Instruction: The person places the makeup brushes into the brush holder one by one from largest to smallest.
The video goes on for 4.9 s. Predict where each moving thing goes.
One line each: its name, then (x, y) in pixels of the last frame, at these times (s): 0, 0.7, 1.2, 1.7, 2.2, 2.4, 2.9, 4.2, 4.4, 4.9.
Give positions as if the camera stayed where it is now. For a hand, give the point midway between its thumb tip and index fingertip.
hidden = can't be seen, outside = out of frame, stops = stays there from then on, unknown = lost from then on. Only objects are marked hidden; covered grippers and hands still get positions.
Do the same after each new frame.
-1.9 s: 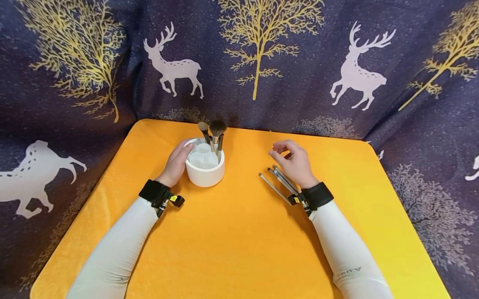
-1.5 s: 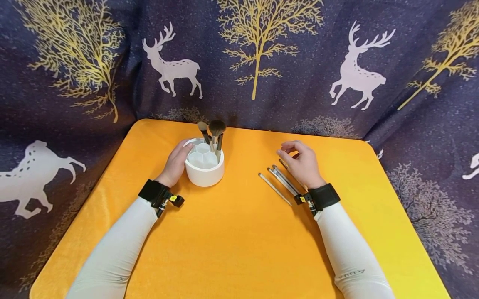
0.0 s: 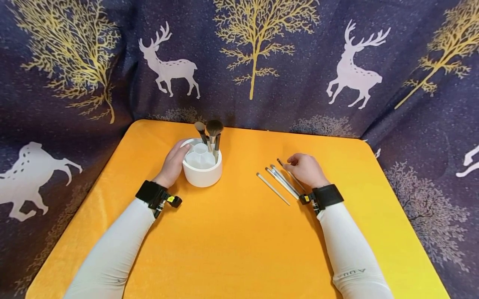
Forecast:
slim dark-tipped makeup brush: (290, 173) (290, 173) (289, 173) (289, 173) (288, 172) (288, 170) (288, 167) (284, 164) (282, 160) (277, 158)
right hand: (285, 165) (285, 169) (285, 170) (285, 171) (285, 168) (284, 166) (283, 164) (280, 161) (278, 158) (273, 156)

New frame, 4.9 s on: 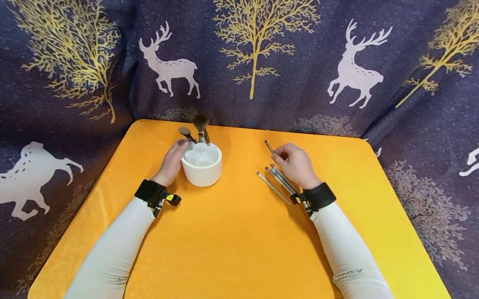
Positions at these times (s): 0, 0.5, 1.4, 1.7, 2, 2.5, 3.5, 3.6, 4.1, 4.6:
slim dark-tipped makeup brush: (277, 158) (271, 155) (250, 149) (242, 147) (236, 144) (227, 142) (214, 141) (212, 141) (214, 159) (214, 159)
right hand: (273, 156) (267, 154) (246, 148) (239, 146) (233, 144) (223, 139) (210, 135) (210, 137) (215, 134) (230, 135)

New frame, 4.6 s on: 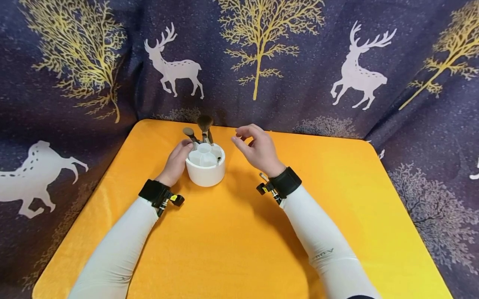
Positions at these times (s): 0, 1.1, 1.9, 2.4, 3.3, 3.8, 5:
right hand: (234, 136) (264, 146) (283, 152) (285, 159) (284, 173) stops

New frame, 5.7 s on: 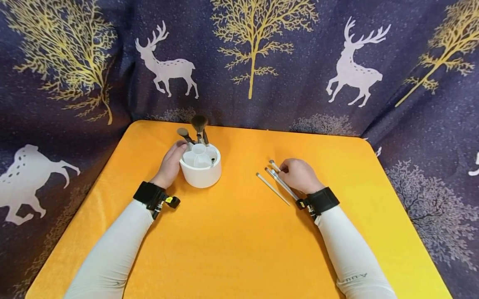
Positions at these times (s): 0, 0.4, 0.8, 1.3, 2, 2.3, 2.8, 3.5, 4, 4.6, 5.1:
slim brown-tipped makeup brush: (284, 175) (282, 171) (280, 168) (278, 161) (273, 154) (268, 150) (257, 145) (240, 142) (231, 140) (220, 136) (214, 140)
right hand: (279, 173) (277, 168) (275, 165) (274, 159) (272, 152) (267, 148) (256, 144) (238, 140) (229, 138) (219, 134) (212, 137)

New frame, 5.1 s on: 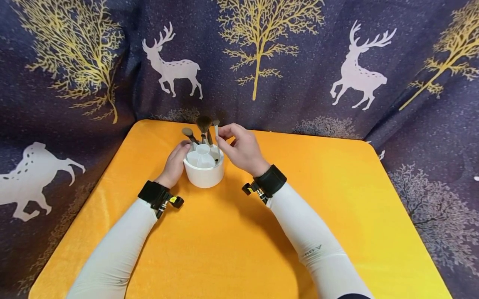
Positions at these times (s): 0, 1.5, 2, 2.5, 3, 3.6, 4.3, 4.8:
slim brown-tipped makeup brush: (218, 140) (212, 154) stops
right hand: (217, 137) (235, 142) (248, 146) (261, 149) (270, 153) (277, 156) (278, 166) (280, 176)

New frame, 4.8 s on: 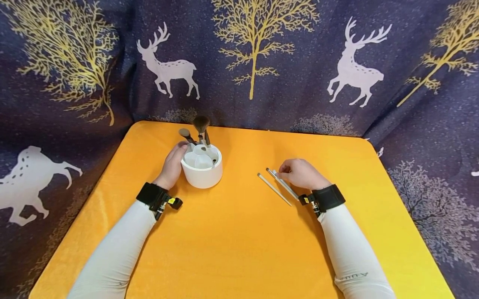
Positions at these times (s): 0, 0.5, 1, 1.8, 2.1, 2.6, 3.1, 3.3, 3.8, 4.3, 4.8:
slim white-tipped makeup brush: (286, 184) (286, 184) (286, 185) (286, 184) (286, 184) (287, 180) (287, 174) (287, 171) (285, 165) (282, 163) (280, 159)
right hand: (278, 175) (279, 179) (281, 181) (280, 181) (281, 181) (282, 177) (281, 170) (281, 168) (280, 161) (279, 158) (278, 154)

